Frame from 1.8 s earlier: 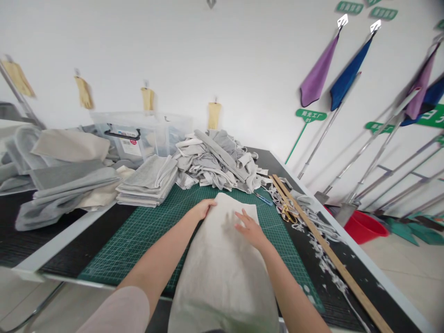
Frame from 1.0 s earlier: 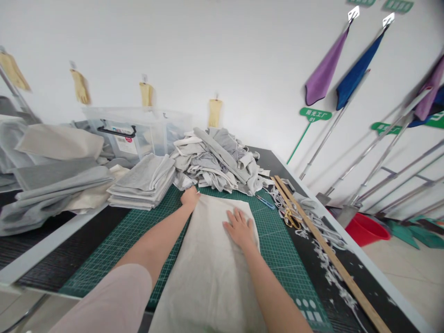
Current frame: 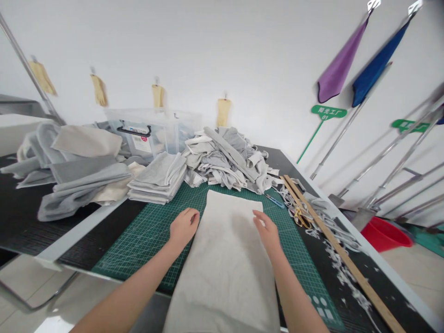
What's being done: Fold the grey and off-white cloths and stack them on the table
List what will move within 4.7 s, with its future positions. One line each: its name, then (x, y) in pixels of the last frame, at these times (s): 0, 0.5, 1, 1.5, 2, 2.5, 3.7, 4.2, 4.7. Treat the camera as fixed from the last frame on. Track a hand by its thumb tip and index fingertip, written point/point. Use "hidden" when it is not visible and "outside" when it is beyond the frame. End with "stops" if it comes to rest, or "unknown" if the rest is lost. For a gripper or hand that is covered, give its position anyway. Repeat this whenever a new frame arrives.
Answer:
off-white and grey cloth: (225, 259) (227, 259) (225, 261) (223, 259) (223, 260) (224, 254) (222, 255) (222, 269) (225, 270)
left hand: (199, 215)/(199, 217) (206, 220)/(206, 220) (202, 219)/(200, 210) (193, 218)/(194, 210) (183, 214)/(183, 212) (195, 324)/(217, 309) (152, 275)/(167, 263) (160, 293)/(160, 298) (163, 277)/(167, 280)
right hand: (255, 219)/(252, 213) (260, 236)/(268, 223) (260, 236)/(269, 223) (266, 238)/(272, 223) (271, 241)/(273, 233) outside/(244, 305) outside/(269, 315) unknown

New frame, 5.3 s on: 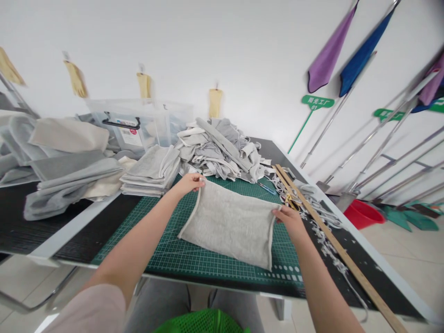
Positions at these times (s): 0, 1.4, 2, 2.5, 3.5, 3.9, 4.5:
off-white and grey cloth: (229, 223) (230, 225) (231, 227) (229, 235) (222, 230) (223, 235) (210, 229)
left hand: (204, 184)/(205, 182) (197, 225)/(202, 222) (216, 246)/(215, 245) (196, 250)/(203, 251) (197, 211)/(194, 202) (197, 222)/(206, 206) (208, 266)/(220, 234)
right hand: (273, 212)/(271, 211) (259, 209)/(257, 201) (237, 262)/(229, 251) (254, 266)/(248, 260) (246, 217)/(248, 206) (242, 232)/(239, 223) (224, 239)/(228, 238)

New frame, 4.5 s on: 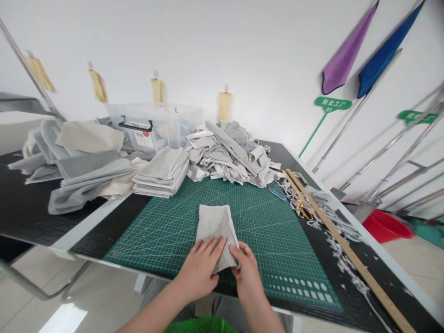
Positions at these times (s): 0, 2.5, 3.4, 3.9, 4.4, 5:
off-white and grey cloth: (217, 233) (160, 157) stops
white cloth with blue line: (197, 173) (197, 173) (198, 170) (201, 175) (216, 208) (215, 206)
left hand: (215, 272)/(227, 239) (218, 188)/(222, 196) (202, 179)/(203, 179) (205, 185)/(204, 187) (208, 200)/(208, 204) (207, 198)/(208, 199)
right hand: (231, 245)/(236, 244) (208, 261)/(205, 265) (230, 206)/(226, 210) (231, 201)/(226, 199) (231, 203)/(232, 195) (229, 207)/(227, 208)

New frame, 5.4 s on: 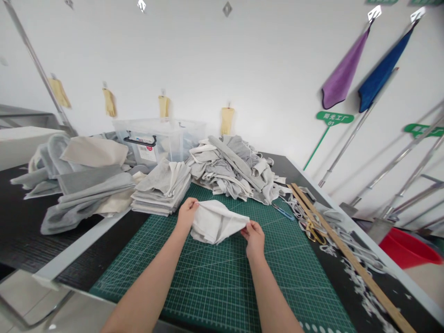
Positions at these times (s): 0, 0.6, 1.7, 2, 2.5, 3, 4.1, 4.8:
white cloth with blue line: (216, 223) (240, 240) (246, 226) (241, 223) (208, 235) (201, 237) (214, 243) (229, 220)
left hand: (198, 204)/(200, 204) (212, 199)/(211, 200) (221, 127)/(222, 130) (225, 126)/(225, 128) (251, 161)/(251, 164) (220, 169)/(221, 171) (248, 188)/(248, 189) (212, 157)/(211, 156)
right hand: (248, 223)/(247, 223) (302, 213)/(287, 212) (302, 203)/(315, 183) (304, 208)/(313, 176) (280, 209)/(276, 193) (271, 269)/(261, 251) (240, 232)/(241, 236) (285, 187)/(285, 188)

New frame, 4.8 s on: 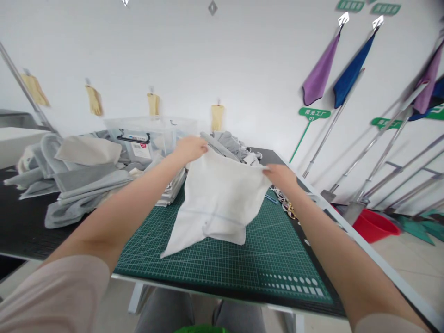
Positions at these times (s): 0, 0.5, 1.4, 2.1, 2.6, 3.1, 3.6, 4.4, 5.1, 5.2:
white cloth with blue line: (221, 199) (228, 203) (225, 248) (227, 233) (227, 233) (227, 229) stops
left hand: (205, 148)/(204, 147) (190, 215)/(192, 217) (172, 275)/(165, 277) (200, 196)/(199, 198) (201, 201)/(202, 202) unknown
right hand: (265, 170)/(265, 171) (286, 231)/(275, 225) unknown

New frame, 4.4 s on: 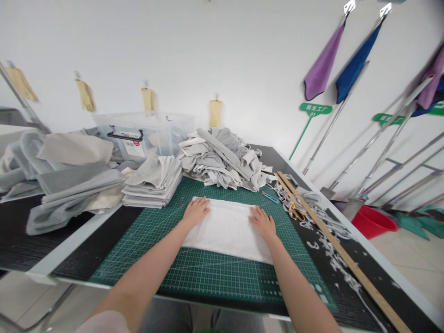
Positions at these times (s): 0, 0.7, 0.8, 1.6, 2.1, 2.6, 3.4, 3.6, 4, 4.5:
white cloth with blue line: (228, 228) (225, 229) (226, 228) (226, 229) (225, 241) (226, 258) (255, 161) (264, 156) (235, 226) (225, 217)
left hand: (209, 208)/(210, 202) (207, 202)/(209, 200) (207, 203)/(209, 200) (208, 197)/(209, 198) (177, 279)/(177, 288) (172, 291)/(171, 297) (183, 95)/(187, 95) (157, 45)/(167, 47) (195, 100)/(198, 99) (205, 159)/(207, 159)
right hand: (252, 216)/(251, 209) (255, 208)/(252, 209) (255, 209)/(253, 210) (258, 209)/(255, 208) (281, 285)/(279, 295) (298, 316)/(297, 328) (391, 153)/(383, 146) outside (336, 147)/(332, 143) (274, 179)/(272, 178)

